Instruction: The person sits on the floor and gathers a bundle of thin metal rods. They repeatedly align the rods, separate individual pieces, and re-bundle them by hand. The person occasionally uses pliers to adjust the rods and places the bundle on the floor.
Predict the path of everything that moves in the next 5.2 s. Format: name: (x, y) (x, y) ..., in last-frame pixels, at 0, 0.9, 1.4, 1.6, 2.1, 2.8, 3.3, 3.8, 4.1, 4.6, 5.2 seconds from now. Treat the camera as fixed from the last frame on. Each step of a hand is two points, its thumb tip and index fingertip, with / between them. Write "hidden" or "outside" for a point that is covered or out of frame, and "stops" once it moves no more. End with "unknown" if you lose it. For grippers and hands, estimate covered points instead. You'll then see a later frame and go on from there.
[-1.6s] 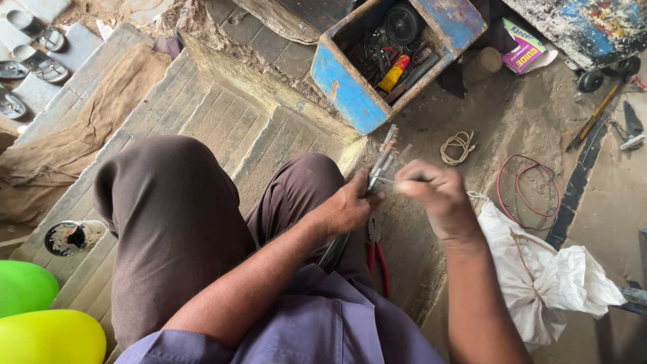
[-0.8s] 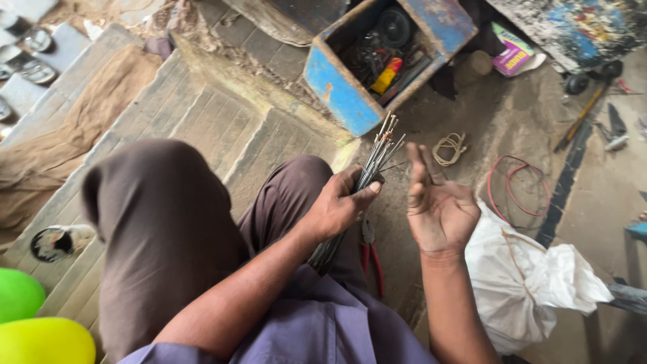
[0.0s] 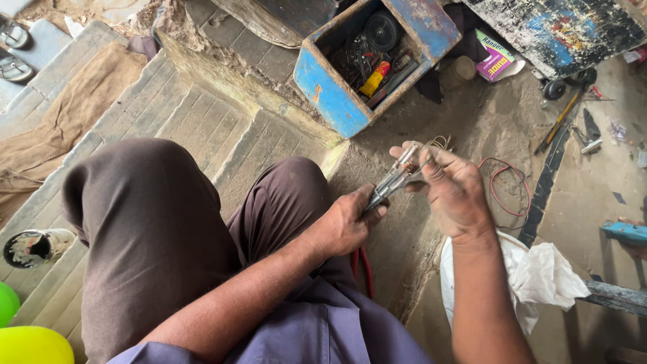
bundle of thin metal rods: (366, 205) (376, 227) (346, 195) (339, 194) (347, 186) (347, 201) (341, 205) (328, 187) (338, 181) (350, 179) (346, 186)
left hand: (386, 214)/(381, 210) (394, 236)/(389, 228) (370, 190)/(370, 160) (359, 170)/(360, 164) (355, 168)/(355, 153) (364, 193)/(361, 199) (364, 192)/(354, 167) (326, 146)/(329, 152) (334, 147)/(344, 158) (343, 160)/(330, 131) (327, 162)/(332, 142)
right hand: (427, 160)/(408, 147) (403, 221)/(404, 194) (424, 153)/(416, 144) (362, 213)/(352, 212) (335, 223)/(345, 211) (376, 175)/(383, 172) (370, 197)/(376, 193) (317, 229)/(315, 226) (337, 211)/(337, 225) (343, 213)/(352, 219) (338, 219)/(345, 224)

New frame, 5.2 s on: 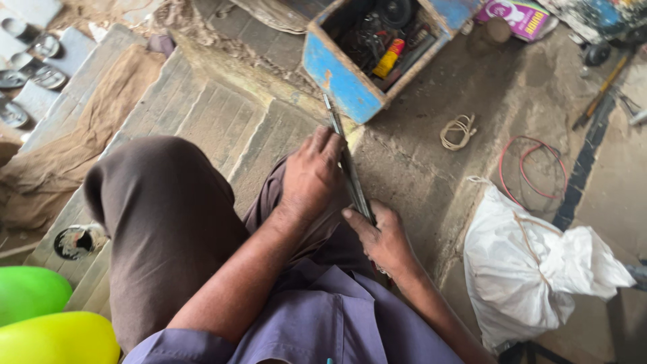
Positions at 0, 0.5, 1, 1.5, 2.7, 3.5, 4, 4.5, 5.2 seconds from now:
bundle of thin metal rods: (352, 180) (350, 206) (330, 193) (343, 190) (356, 212) (339, 194) (346, 195) (352, 174) (317, 188)
left hand: (331, 156)/(335, 135) (342, 202)/(351, 196) (356, 217)/(357, 191) (374, 201)/(360, 172) (380, 203)/(366, 227) (368, 184)/(361, 208) (370, 183)/(358, 209) (349, 146)/(359, 180) (371, 206)/(364, 182)
right hand: (345, 213)/(354, 218) (365, 226)/(379, 211) (497, 189)/(506, 177) (540, 211)/(543, 212) (468, 129)/(414, 113) (438, 181)/(458, 138) (393, 205)/(406, 174) (525, 226)/(459, 203) (348, 254)/(370, 198)

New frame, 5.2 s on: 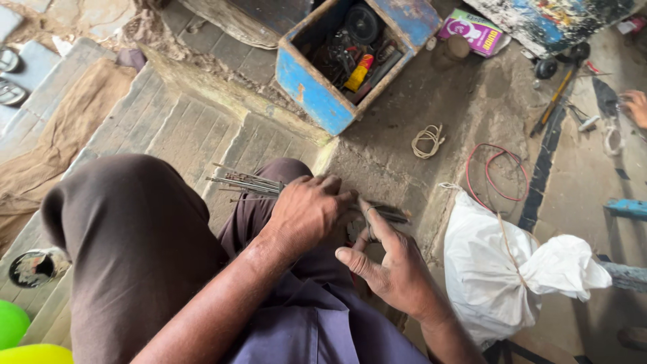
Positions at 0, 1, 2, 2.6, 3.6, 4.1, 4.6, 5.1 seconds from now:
bundle of thin metal rods: (308, 196) (340, 207) (332, 196) (343, 199) (336, 204) (340, 208) (336, 215) (335, 208)
left hand: (362, 213)/(354, 190) (366, 198)/(365, 195) (366, 192)/(371, 169) (358, 213)/(381, 181) (365, 205)/(366, 187) (372, 203)/(378, 198) (365, 217)/(371, 202) (364, 213)/(368, 202)
right hand: (341, 262)/(361, 206) (404, 243)/(397, 213) (485, 196)/(445, 156) (526, 224)/(499, 150) (442, 215)/(437, 176) (446, 226)/(430, 173) (454, 194)/(423, 139) (464, 181)/(415, 139)

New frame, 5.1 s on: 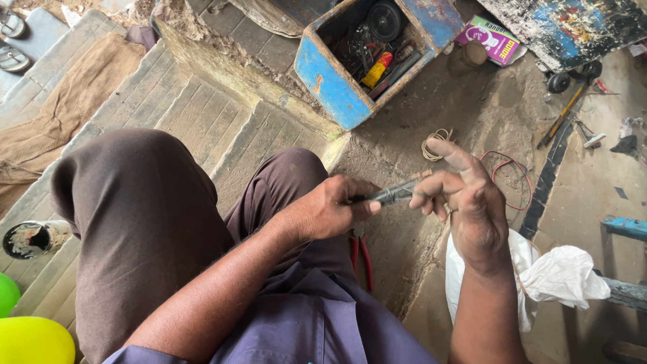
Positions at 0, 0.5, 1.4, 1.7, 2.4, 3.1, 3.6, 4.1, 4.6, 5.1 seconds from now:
bundle of thin metal rods: (349, 203) (343, 204) (343, 200) (335, 189) (350, 184) (349, 172) (349, 164) (316, 147) (186, 87) (342, 168)
left hand: (379, 211)/(382, 200) (379, 201)/(381, 195) (376, 190)/(377, 183) (357, 165)/(356, 141) (367, 161)/(381, 141) (366, 160)/(372, 148) (360, 152)/(365, 138) (343, 138)/(342, 118) (252, 78)/(245, 60) (356, 157)/(357, 141)
right hand: (493, 184)/(439, 140) (458, 200)/(417, 156) (446, 213)/(399, 171) (398, 223)/(389, 175) (373, 172)/(376, 162) (441, 175)/(427, 191) (422, 209)/(421, 213) (443, 202)/(427, 212) (505, 192)/(494, 219) (393, 175)/(395, 150)

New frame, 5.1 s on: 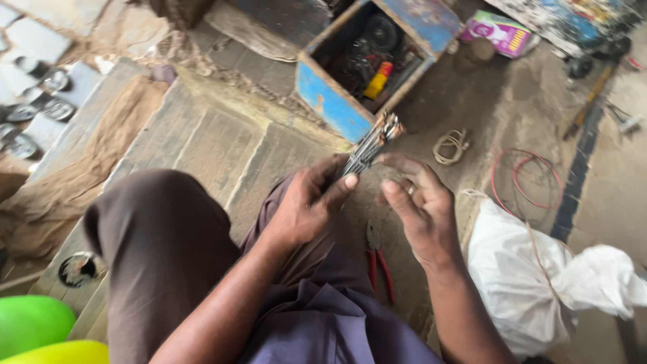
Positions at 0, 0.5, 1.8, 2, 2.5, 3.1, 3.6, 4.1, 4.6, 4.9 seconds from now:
bundle of thin metal rods: (337, 186) (338, 198) (339, 219) (333, 239) (352, 219) (345, 219) (345, 222) (332, 216) (339, 223) (333, 222)
left hand: (348, 174)/(350, 157) (365, 198)/(368, 185) (380, 236)/(387, 221) (383, 255)/(379, 247) (379, 209)/(377, 198) (363, 206)/(363, 189) (369, 221)/(364, 198) (355, 209)/(346, 193) (353, 215)/(349, 202) (353, 205)/(343, 192)
right hand: (387, 189)/(388, 163) (363, 205)/(370, 188) (399, 266)/(390, 256) (422, 238)/(415, 234) (392, 209)/(394, 200) (374, 205)/(377, 198) (383, 187)/(387, 183) (373, 216)/(373, 214) (370, 192)/(376, 192) (367, 220)/(368, 218)

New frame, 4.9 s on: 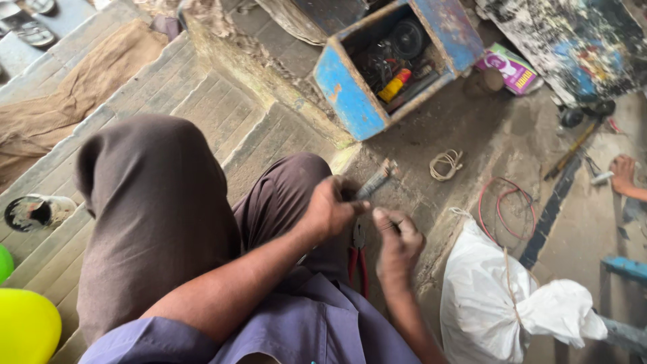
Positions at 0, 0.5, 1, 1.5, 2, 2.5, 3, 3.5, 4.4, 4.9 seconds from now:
bundle of thin metal rods: (342, 212) (335, 202) (339, 204) (344, 208) (337, 201) (342, 209) (340, 209) (332, 212) (431, 210) (452, 195)
left hand: (365, 200)/(357, 185) (362, 188)/(352, 173) (367, 197)/(356, 181) (366, 198)/(355, 182) (361, 194)/(355, 180) (365, 198)/(358, 187) (355, 183)/(361, 181) (356, 191)/(357, 191) (352, 136)/(356, 115) (379, 219)/(374, 176)
right hand: (377, 216)/(377, 215) (389, 195)/(391, 187) (377, 176)/(380, 175) (377, 180)/(380, 174) (372, 198)/(368, 194) (382, 181)/(386, 178) (369, 195)/(373, 191) (351, 208)/(352, 205) (409, 201)/(413, 197) (417, 199)/(418, 202)

